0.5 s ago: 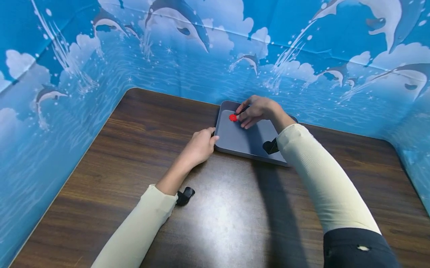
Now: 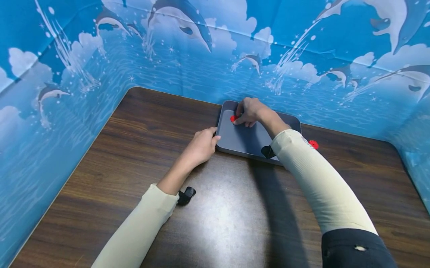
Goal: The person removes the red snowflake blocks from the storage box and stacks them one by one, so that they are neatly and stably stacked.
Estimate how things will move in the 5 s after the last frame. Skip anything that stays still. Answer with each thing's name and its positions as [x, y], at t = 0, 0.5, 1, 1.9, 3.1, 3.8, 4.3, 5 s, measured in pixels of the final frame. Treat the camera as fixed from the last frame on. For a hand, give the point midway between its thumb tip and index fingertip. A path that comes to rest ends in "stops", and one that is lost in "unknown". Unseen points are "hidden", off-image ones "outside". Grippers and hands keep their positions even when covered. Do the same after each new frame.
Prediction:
red snowflake block: [234, 119] [234, 120] [237, 120] [260, 115] [296, 119] [312, 125] [316, 132] [316, 141]
right hand: [231, 120] [232, 122] [235, 120] [256, 115] [293, 117] [310, 125] [316, 130] [315, 139]

